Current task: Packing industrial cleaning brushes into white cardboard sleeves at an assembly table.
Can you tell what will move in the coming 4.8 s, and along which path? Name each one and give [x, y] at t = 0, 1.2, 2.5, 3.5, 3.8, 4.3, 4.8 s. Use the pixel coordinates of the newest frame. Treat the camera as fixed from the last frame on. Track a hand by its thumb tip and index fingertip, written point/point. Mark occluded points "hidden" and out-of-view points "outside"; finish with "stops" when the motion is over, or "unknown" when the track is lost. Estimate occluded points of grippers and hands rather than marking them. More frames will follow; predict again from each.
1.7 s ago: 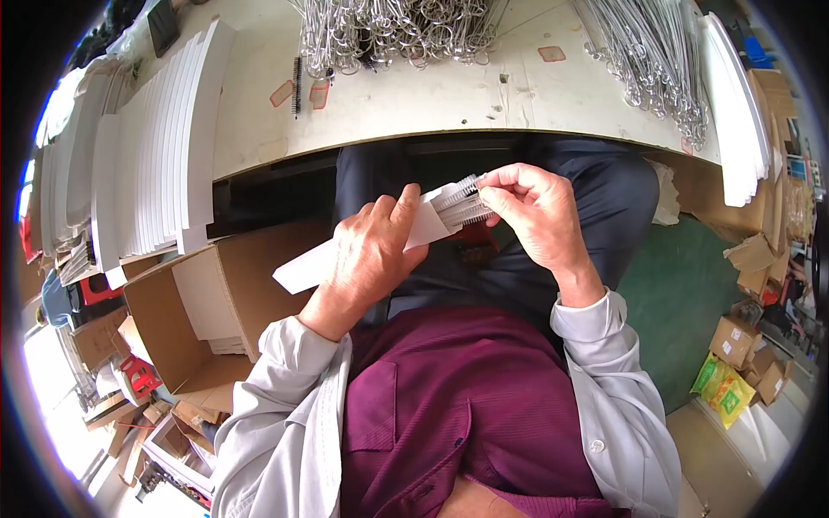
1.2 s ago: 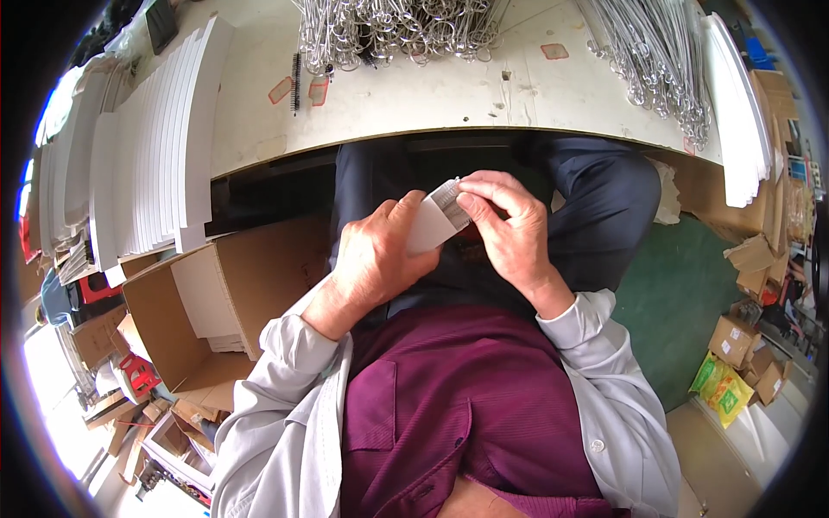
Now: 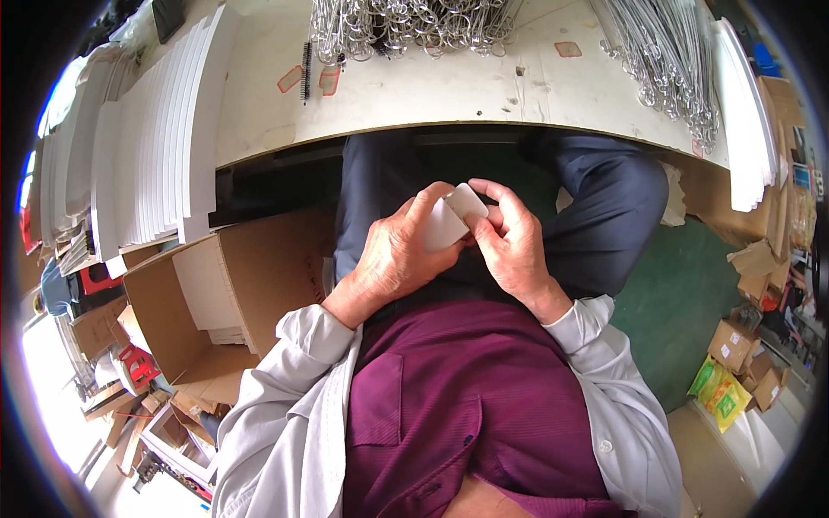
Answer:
long white cardboard sleeve: [438, 228] [441, 227] [403, 244] [108, 199] hidden hidden hidden
left hand: [461, 240]/[452, 185] [452, 239]/[438, 201] [409, 261]/[401, 238] [124, 156]/[113, 159] [138, 158]/[123, 144] [421, 86]/[432, 66] [520, 47]/[525, 28]
right hand: [470, 212]/[462, 199] [455, 207]/[455, 213] [469, 179]/[464, 154] [462, 105]/[461, 99] [437, 110]/[437, 107] [691, 139]/[702, 133] [727, 175]/[747, 170]

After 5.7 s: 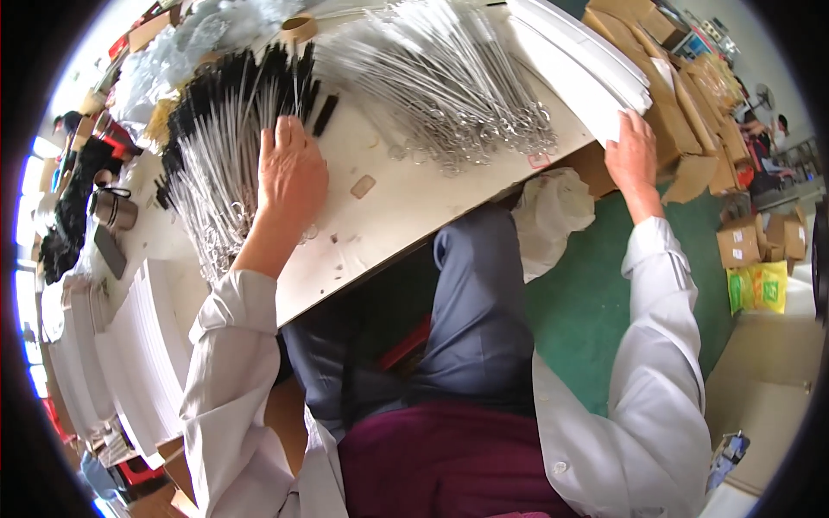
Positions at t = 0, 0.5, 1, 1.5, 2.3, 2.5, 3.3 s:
long white cardboard sleeve: [574, 75] [542, 70] [297, 275] [294, 319] [292, 324] [291, 329] [307, 323]
left hand: [313, 164]/[302, 140] [339, 180]/[333, 147] [369, 282]/[361, 222] [339, 303]/[322, 267] [340, 317]/[326, 277] [339, 321]/[327, 282] [328, 330]/[304, 292]
right hand: [614, 138]/[621, 112] [576, 148]/[595, 110] [409, 274]/[376, 230] [384, 291]/[378, 254] [376, 277]/[378, 288] [379, 279]/[374, 293] [382, 308]/[356, 265]

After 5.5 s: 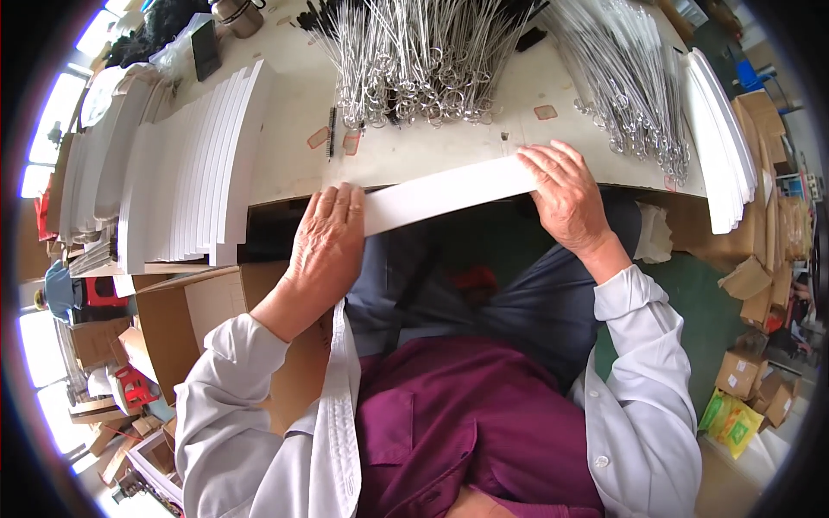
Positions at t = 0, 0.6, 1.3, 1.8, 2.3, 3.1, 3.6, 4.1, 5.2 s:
long white cardboard sleeve: [440, 193] [435, 223] [444, 242] [444, 253] [448, 261] [454, 267] [447, 263] [442, 261] [287, 159]
left hand: [353, 226]/[359, 186] [431, 255]/[414, 221] [454, 263]/[449, 207] [459, 268]/[450, 234] [465, 272]/[443, 229] [463, 279]/[447, 254] [461, 274]/[444, 247] [456, 270]/[441, 247] [309, 102]/[285, 103]
right hand: [529, 184]/[522, 153] [490, 217]/[503, 181] [461, 239]/[459, 249] [459, 252]/[462, 234] [463, 249]/[458, 243] [466, 246]/[468, 255] [453, 260]/[458, 242] [444, 264]/[448, 233] [484, 150]/[483, 145]

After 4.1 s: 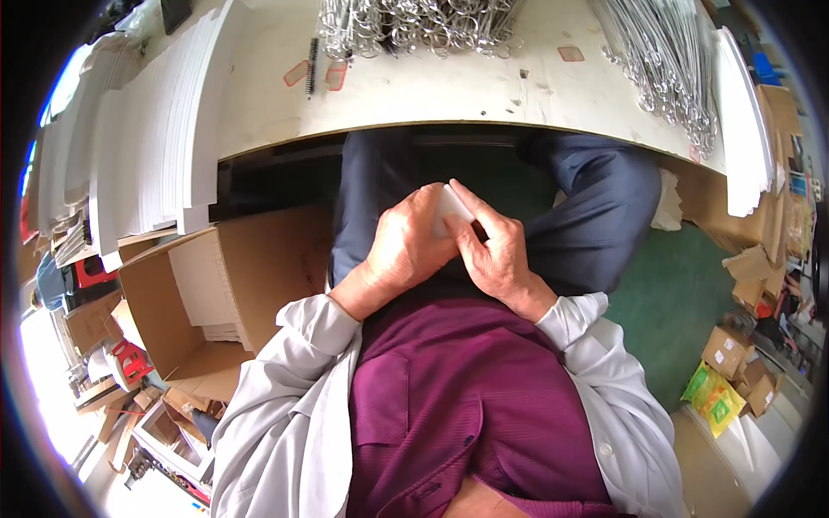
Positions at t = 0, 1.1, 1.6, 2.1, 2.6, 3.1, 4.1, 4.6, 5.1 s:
long white cardboard sleeve: [447, 212] [267, 101] [261, 92] stops
bunch of black-bristled wire brushes: hidden hidden outside outside outside [161, 22] [607, 33] [624, 85] [633, 107]
left hand: [462, 222]/[445, 196] [292, 35]/[264, 39] [349, 58]/[338, 57] [345, 38]/[332, 42] [324, 31]/[310, 34] unknown
right hand: [449, 216]/[455, 181] [501, 90]/[501, 84] [506, 93]/[505, 88] [485, 64]/[487, 52] [376, 1]/outside outside [631, 11]/outside [644, 56]/[604, 33] [641, 94]/[603, 77]

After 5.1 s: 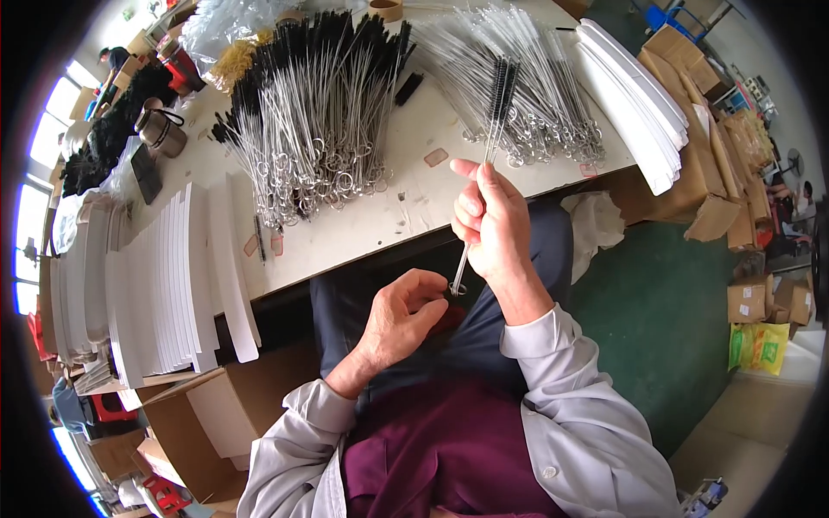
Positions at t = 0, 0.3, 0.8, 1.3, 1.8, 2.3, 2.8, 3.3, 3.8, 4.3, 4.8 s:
bunch of black-bristled wire brushes: [484, 175] [469, 177] [549, 157] [563, 167] [562, 164] [562, 164] [562, 163] [519, 96] [516, 90] [392, 198] [395, 221]
bunch of white-bristled wire brushes: hidden hidden hidden hidden [505, 79] [491, 67] [470, 70] [505, 43] [379, 58] [389, 231] [382, 242]
left hand: [444, 299]/[445, 289] [463, 289]/[465, 287] [467, 252]/[461, 246] [530, 127]/[526, 118] [538, 129]/[533, 123] [505, 133]/[509, 121] [487, 121]/[491, 118] [487, 47]/[496, 42] [304, 11]/[332, 22] [309, 177]/[346, 197] [295, 204]/[313, 208]
right hand: [485, 161]/[452, 165] [469, 179]/[438, 184] [552, 146]/[529, 143] [562, 161]/[543, 155] [561, 161]/[540, 155] [562, 161]/[539, 156] [560, 158]/[540, 153] [521, 79]/[503, 79] [522, 80]/[500, 86] [404, 212]/[404, 245] [409, 237]/[411, 259]

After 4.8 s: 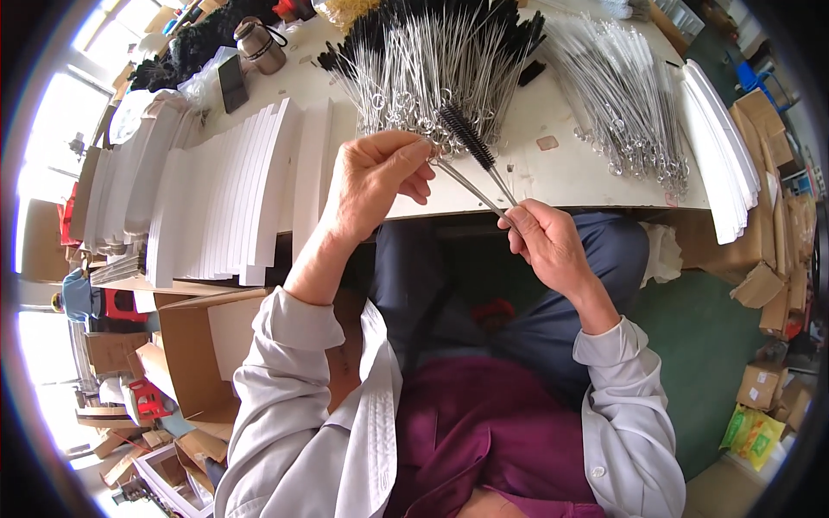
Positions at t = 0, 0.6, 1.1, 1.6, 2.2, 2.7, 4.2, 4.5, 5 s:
long white cardboard sleeve: [311, 179] [311, 179] [311, 179] [311, 179] [311, 179] [309, 184] [309, 161] [337, 168] [361, 172]
bunch of black-bristled wire brushes: [503, 189] [501, 205] [488, 197] [484, 208] [476, 216] [476, 213] [432, 256] [435, 233] [462, 236]
bunch of white-bristled wire brushes: [490, 203] [494, 223] [484, 212] [476, 210] [472, 216] [474, 216] [431, 261] [432, 238] [460, 242]
left hand: [421, 140]/[433, 151] [445, 131]/[450, 135] [432, 124]/[435, 128] [419, 133]/[420, 141] [403, 151]/[404, 147] [329, 229]/[298, 215] [362, 182]/[376, 175] [386, 188]/[404, 189] [406, 185]/[428, 186]
right hand: [513, 207]/[505, 230] [507, 217]/[491, 238] [496, 217]/[479, 237] [495, 224]/[475, 234] [486, 231]/[475, 239] [484, 223]/[472, 236] [454, 270]/[455, 292] [439, 249]/[443, 262] [466, 241]/[465, 243]

